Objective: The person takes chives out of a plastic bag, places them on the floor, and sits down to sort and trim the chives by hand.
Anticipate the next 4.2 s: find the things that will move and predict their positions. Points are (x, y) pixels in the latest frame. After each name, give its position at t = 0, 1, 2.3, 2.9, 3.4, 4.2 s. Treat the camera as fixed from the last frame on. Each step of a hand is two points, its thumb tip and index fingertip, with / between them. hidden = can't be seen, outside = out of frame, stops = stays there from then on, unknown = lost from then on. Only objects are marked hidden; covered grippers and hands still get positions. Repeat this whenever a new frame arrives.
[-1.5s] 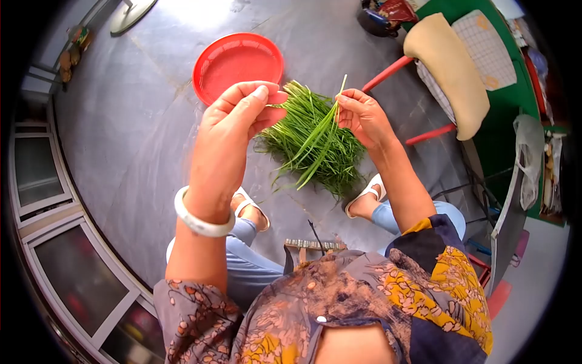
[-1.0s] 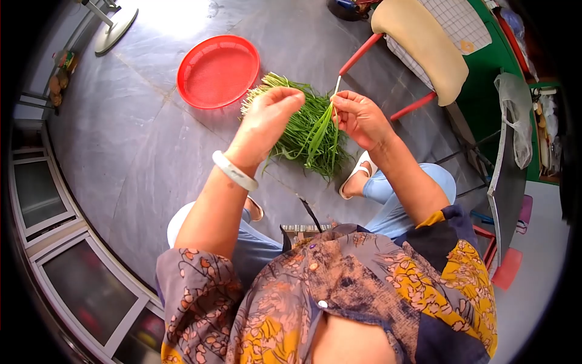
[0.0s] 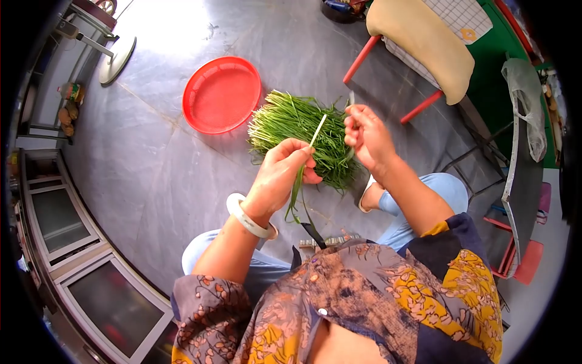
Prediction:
green chive stalk: (301, 168) (302, 171) (263, 190) (223, 172) (230, 176) (233, 173)
green chive stalk: hidden hidden hidden hidden (261, 136) (243, 163)
left hand: (309, 148)/(312, 150) (312, 156)/(318, 161) (263, 142)/(270, 146) (215, 157)/(219, 155) (230, 156)/(232, 156) (247, 160)/(248, 162)
right hand: (354, 110)/(350, 112) (334, 129)/(330, 139) (320, 135)/(317, 138) (263, 160)/(262, 156) (254, 132)/(254, 131) (237, 153)/(241, 157)

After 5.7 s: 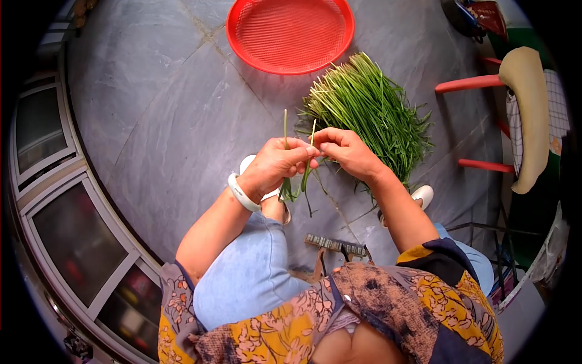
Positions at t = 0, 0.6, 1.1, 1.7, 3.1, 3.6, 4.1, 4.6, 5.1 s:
green chive stalk: (286, 159) (289, 160) (290, 159) (292, 158) (296, 158) (294, 158) (282, 169) (269, 162) (231, 147)
green chive stalk: (308, 159) (310, 163) (311, 162) (314, 164) (318, 169) (318, 171) (303, 167) (289, 153) (257, 136)
left hand: (313, 149)/(317, 153) (314, 154)/(319, 161) (317, 154)/(320, 161) (322, 162)/(322, 164) (324, 166)/(325, 168) (318, 163)/(326, 163) (301, 152)/(312, 153) (279, 133)/(286, 134) (220, 115)/(227, 116)
right hand: (319, 144)/(312, 143) (320, 145)/(318, 153) (322, 146)/(320, 151) (322, 146)/(321, 152) (326, 136)/(324, 145) (327, 135)/(325, 143) (311, 149)/(320, 154) (311, 147)/(300, 135) (307, 164)/(306, 176)

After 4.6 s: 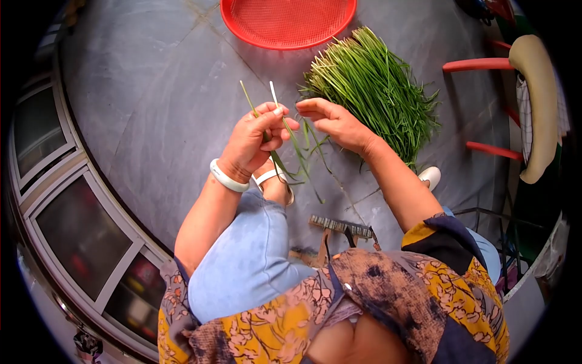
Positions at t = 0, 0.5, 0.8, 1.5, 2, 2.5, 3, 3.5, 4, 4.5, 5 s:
green chive stalk: (267, 141) (227, 127) (205, 137) (208, 144) (222, 142) (267, 150) (271, 155) (260, 161) (254, 164) (253, 157) (260, 168)
green chive stalk: (289, 130) (255, 114) (234, 123) (212, 131) (226, 127) (268, 131) (273, 133) (258, 142) (248, 142) (253, 143) (260, 142)
green chive stalk: hidden hidden hidden hidden (341, 94) (320, 119) (300, 122) (284, 131) (264, 137) (260, 147) (279, 143)
left hand: (277, 110)/(285, 110) (214, 94)/(221, 94) (181, 106)/(187, 102) (203, 114)/(216, 110) (217, 109)/(227, 104) (283, 114)/(289, 113) (290, 120)/(297, 121) (274, 121)/(278, 121) (254, 114)/(262, 121) (257, 124)/(269, 129) (277, 127)/(279, 132)
right hand: (313, 124)/(301, 111) (309, 142)/(309, 155) (318, 147)/(317, 159) (336, 121)/(330, 113) (331, 87)/(337, 82) (322, 94)/(311, 104) (304, 100)/(304, 107) (280, 102)/(284, 112) (255, 104)/(259, 112) (265, 119)/(264, 122) (279, 121)/(282, 125)

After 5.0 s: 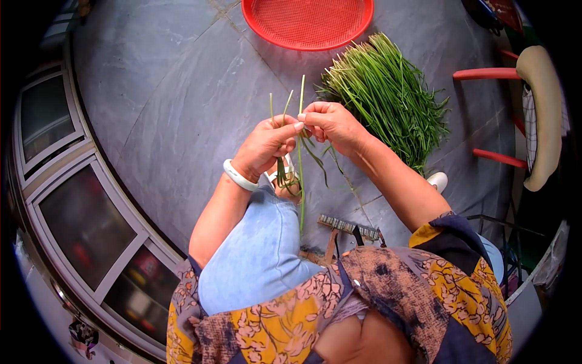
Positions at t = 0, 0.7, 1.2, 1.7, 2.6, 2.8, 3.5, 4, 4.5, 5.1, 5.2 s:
green chive stalk: (279, 162) (278, 161) (276, 149) (281, 153) (275, 155) (253, 152) (272, 145) (275, 144) (287, 149) (295, 149) (294, 148)
green chive stalk: (299, 138) (296, 138) (289, 143) (296, 144) (287, 150) (257, 142) (267, 135) (280, 131) (286, 135) (293, 134) (293, 135)
green chive stalk: hidden hidden hidden hidden hidden hidden hidden (372, 98) (429, 86) (327, 123) (321, 126)
left hand: (298, 123)/(300, 128) (296, 122)/(297, 128) (292, 125)/(296, 133) (297, 128)/(302, 135) (287, 133)/(293, 143) (257, 128)/(271, 122) (271, 108)/(287, 110) (278, 109)/(288, 112) (297, 115)/(307, 117) (309, 109)/(312, 110) (311, 113)/(312, 115)
right hand: (300, 117)/(303, 121) (303, 124)/(301, 125) (328, 95)/(328, 102) (307, 119)/(302, 124) (335, 92)/(335, 99) (316, 97)/(314, 99) (337, 110)/(337, 108) (362, 88)/(361, 86) (441, 68)/(428, 62) (328, 98)/(330, 105) (322, 103)/(323, 111)

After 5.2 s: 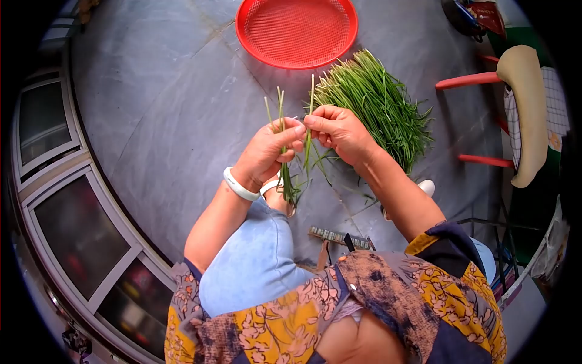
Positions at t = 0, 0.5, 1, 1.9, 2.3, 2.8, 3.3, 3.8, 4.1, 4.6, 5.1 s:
green chive stalk: (308, 138) (305, 151) (301, 153) (297, 159) (295, 156) (289, 152) (291, 155) (295, 151) (295, 153) (295, 154) (299, 157)
left hand: (299, 127)/(300, 128) (307, 143)/(304, 140) (302, 142)/(302, 143) (305, 140)/(309, 145) (299, 134)/(303, 144) (295, 138)/(300, 146) (286, 135)/(297, 138) (298, 144)/(300, 142) (296, 144)/(300, 146) (295, 143)/(300, 144) (302, 146)/(306, 151)
right hand: (308, 118)/(309, 125) (314, 108)/(314, 118) (318, 111)/(315, 117) (306, 126)/(304, 137) (315, 128)/(315, 136) (338, 114)/(336, 119) (322, 143)/(313, 129) (320, 125)/(320, 128) (338, 108)/(335, 111) (327, 116)/(317, 127) (308, 134)/(305, 142)

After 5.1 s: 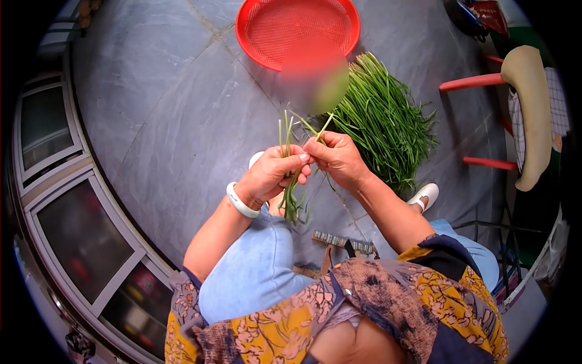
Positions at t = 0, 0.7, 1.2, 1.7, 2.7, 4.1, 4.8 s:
green chive stalk: (287, 177) (288, 178) (288, 176) (286, 174) (287, 175) (272, 169) (194, 156)
green chive stalk: (301, 166) (300, 169) (298, 170) (296, 168) (298, 165) (278, 158) (194, 157)
left hand: (304, 154)/(309, 160) (305, 154)/(307, 157) (302, 154)/(307, 161) (299, 152)/(304, 158) (302, 150)/(307, 156) (279, 142)/(286, 147) (171, 128)/(173, 120)
right hand: (310, 142)/(307, 150) (312, 140)/(311, 146) (310, 143)/(311, 152) (318, 135)/(320, 141) (311, 139)/(311, 147) (331, 124)/(331, 129) (316, 151)/(320, 151)

